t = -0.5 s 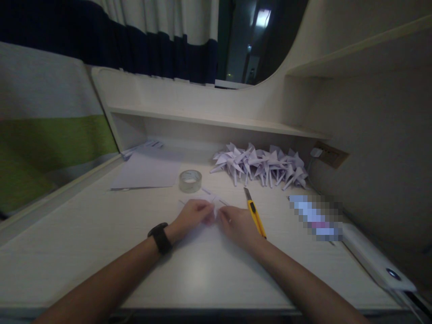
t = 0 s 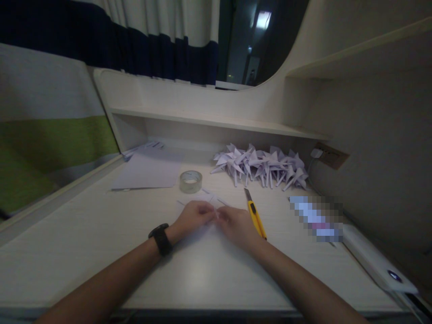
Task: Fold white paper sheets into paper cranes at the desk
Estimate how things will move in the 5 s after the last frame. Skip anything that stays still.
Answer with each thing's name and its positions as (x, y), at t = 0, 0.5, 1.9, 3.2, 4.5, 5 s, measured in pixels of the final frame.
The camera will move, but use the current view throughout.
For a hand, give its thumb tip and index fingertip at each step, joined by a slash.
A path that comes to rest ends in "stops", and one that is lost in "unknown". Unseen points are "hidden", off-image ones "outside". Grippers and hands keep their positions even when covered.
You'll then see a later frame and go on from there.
white folded paper sheet: (209, 206) (211, 208) (214, 216) (209, 217) (205, 223) (207, 219)
left hand: (216, 214)/(216, 218) (213, 216)/(214, 221) (216, 214)/(216, 220) (208, 201)/(209, 208) (205, 203)/(207, 203) (207, 213)/(207, 201)
right hand: (217, 219)/(216, 216) (214, 222)/(217, 211) (215, 220)/(217, 206) (217, 217)/(217, 215) (216, 223)/(216, 218) (217, 215)/(219, 211)

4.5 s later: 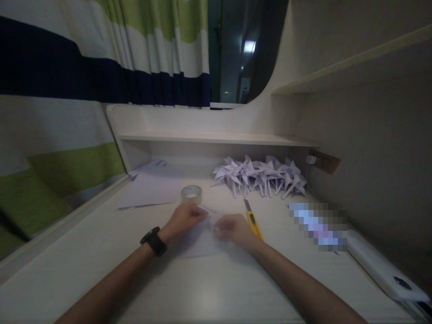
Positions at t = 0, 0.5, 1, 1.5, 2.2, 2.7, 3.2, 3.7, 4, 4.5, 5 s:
left hand: (204, 216)/(206, 216) (206, 225)/(207, 213) (209, 227)/(209, 222) (208, 229)/(209, 223) (209, 230)/(208, 224) stops

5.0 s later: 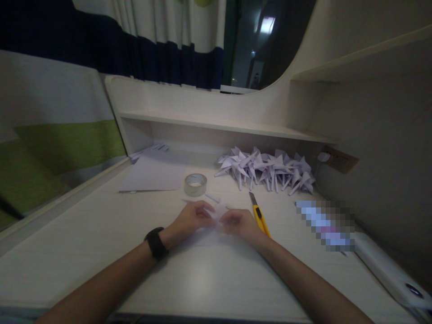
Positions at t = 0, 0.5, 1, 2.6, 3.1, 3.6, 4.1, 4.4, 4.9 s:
left hand: (217, 223)/(214, 213) (217, 224)/(214, 214) (219, 228)/(218, 215) (195, 199)/(194, 197) (202, 201)/(201, 203) (204, 210)/(210, 204) (209, 203)/(202, 193) (208, 204)/(201, 201) (210, 209)/(204, 209)
right hand: (218, 231)/(220, 224) (219, 231)/(220, 220) (219, 232)/(220, 218) (225, 218)/(226, 208) (222, 226)/(218, 209) (225, 230)/(221, 222) (223, 227)/(222, 223) (222, 227)/(221, 223) (219, 230)/(220, 227)

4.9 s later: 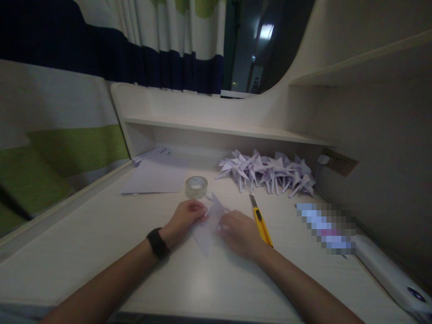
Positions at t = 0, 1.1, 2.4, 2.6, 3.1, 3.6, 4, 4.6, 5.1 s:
white folded paper sheet: (210, 224) (211, 229) (214, 221) (214, 221) (215, 218) stops
left hand: (210, 211)/(204, 211) (211, 209)/(209, 214) (214, 217)/(212, 206) (215, 218)/(212, 206) (215, 220)/(214, 206) (217, 222)/(216, 206) (217, 223)/(218, 209) (217, 224)/(218, 209) (218, 228)/(219, 210)
right hand: (220, 231)/(220, 229) (218, 237)/(218, 233) (220, 232)/(220, 228) (220, 232)/(220, 228) (218, 232)/(219, 225) (219, 231)/(218, 224) (218, 234)/(218, 224) (218, 234)/(218, 224) (218, 232)/(219, 220)

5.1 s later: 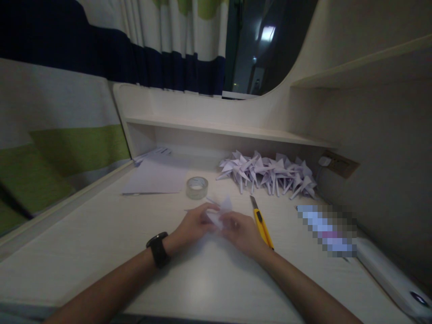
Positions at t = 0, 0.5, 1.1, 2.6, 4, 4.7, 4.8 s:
left hand: (218, 229)/(219, 211) (220, 227)/(220, 212) (204, 201)/(197, 193) (206, 206)/(209, 206) (202, 203)/(199, 200) (212, 211)/(218, 205) (211, 208)/(216, 203)
right hand: (218, 234)/(219, 221) (221, 229)/(221, 220) (226, 217)/(228, 206) (224, 226)/(219, 216) (234, 214)/(230, 210) (227, 216)/(228, 210) (227, 217)/(228, 210)

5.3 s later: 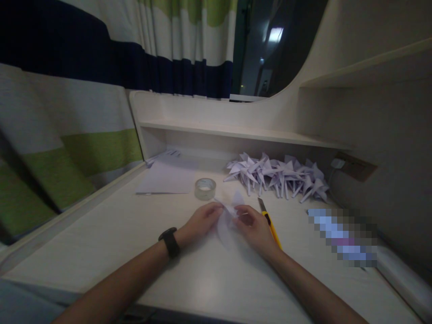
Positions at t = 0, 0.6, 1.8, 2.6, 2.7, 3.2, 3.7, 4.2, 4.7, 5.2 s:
left hand: (224, 210)/(226, 213) (226, 220)/(225, 223) (223, 217)/(221, 222) (224, 223)/(225, 228) (223, 223)/(223, 228) (222, 217)/(225, 222) (224, 220)/(227, 223) (222, 218)/(223, 225) stops
right hand: (235, 219)/(235, 210) (235, 218)/(235, 209) (233, 222)/(232, 208) (235, 218)/(234, 214) (236, 218)/(234, 215) (233, 219)/(232, 216) (237, 216)/(234, 219) (235, 219)/(233, 222) stops

